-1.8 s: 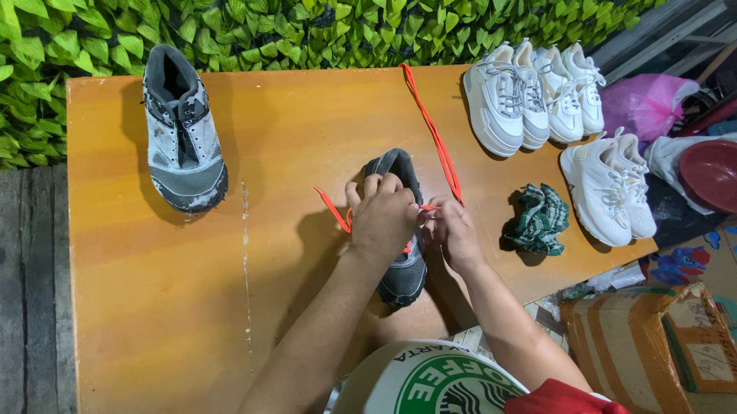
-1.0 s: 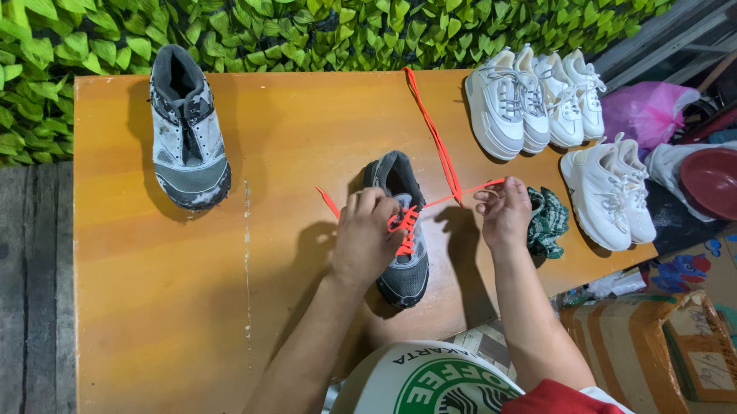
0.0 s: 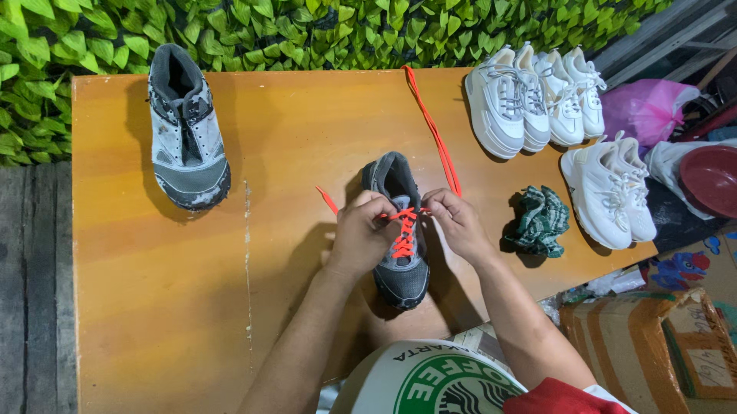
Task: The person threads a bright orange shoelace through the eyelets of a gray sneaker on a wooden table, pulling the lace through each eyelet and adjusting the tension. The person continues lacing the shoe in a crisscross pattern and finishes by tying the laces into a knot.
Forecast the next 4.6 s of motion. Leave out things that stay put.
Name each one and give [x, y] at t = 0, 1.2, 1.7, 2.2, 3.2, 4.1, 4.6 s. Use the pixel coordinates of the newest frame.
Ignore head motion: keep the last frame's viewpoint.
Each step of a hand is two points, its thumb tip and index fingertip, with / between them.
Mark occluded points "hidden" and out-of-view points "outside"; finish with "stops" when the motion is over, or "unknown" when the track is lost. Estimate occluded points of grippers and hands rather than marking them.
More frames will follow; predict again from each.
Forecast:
left hand: [398, 224]/[393, 220] [398, 220]/[401, 204] [388, 215]/[396, 209] [378, 215]/[382, 208] [408, 196]/[404, 196] [362, 217]/[356, 223] [378, 261]/[374, 260]
right hand: [432, 204]/[428, 208] [438, 207]/[434, 207] [428, 217]/[417, 202] [429, 215]/[421, 204] [411, 241]/[425, 201] [452, 202]/[448, 204] [410, 256]/[412, 253]

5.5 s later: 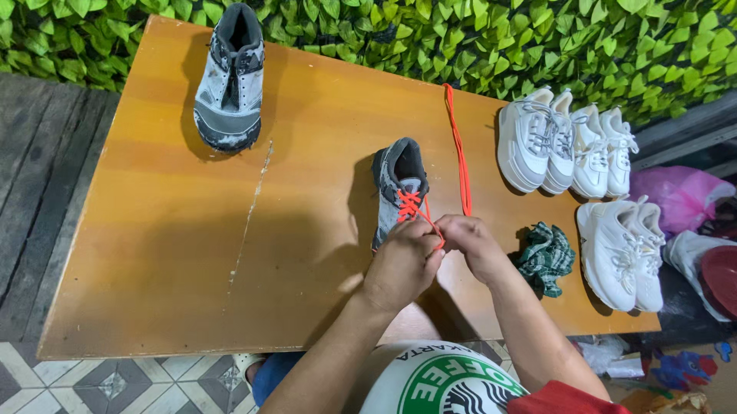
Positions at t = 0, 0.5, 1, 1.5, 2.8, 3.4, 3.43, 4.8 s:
bright orange shoelace: [412, 209] [411, 214] [425, 227] [411, 212] stops
left hand: [438, 252]/[435, 247] [408, 240]/[417, 238] [435, 203]/[446, 191] [408, 232]/[411, 216] [361, 215]/[355, 210] [392, 205]/[389, 200] [394, 207]/[390, 200] [374, 222]/[375, 221]
right hand: [442, 229]/[434, 235] [429, 233]/[427, 235] [426, 229]/[426, 231] [430, 222]/[425, 231] [451, 204]/[449, 190] [437, 196]/[440, 192] [436, 196]/[438, 192] [429, 191]/[427, 191]

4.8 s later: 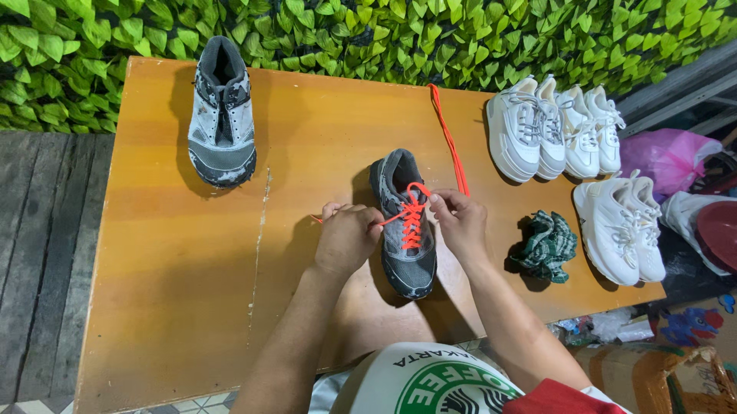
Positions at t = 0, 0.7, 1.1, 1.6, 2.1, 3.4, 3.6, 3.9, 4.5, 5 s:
left hand: [379, 227]/[380, 226] [385, 215]/[383, 196] [406, 214]/[405, 195] [396, 216]/[396, 209] [403, 210]/[419, 204] [378, 235]/[382, 236] [405, 237]/[416, 229] [425, 216]/[424, 208] [417, 213]/[417, 209] [411, 209]/[419, 215]
right hand: [433, 195]/[431, 195] [471, 188]/[468, 191] [450, 196]/[446, 182] [467, 194]/[464, 192] [451, 193]/[454, 195] [426, 209]/[421, 212] [422, 213]/[421, 210] [419, 215]/[425, 208] [424, 215]/[425, 210] [425, 219]/[432, 206]

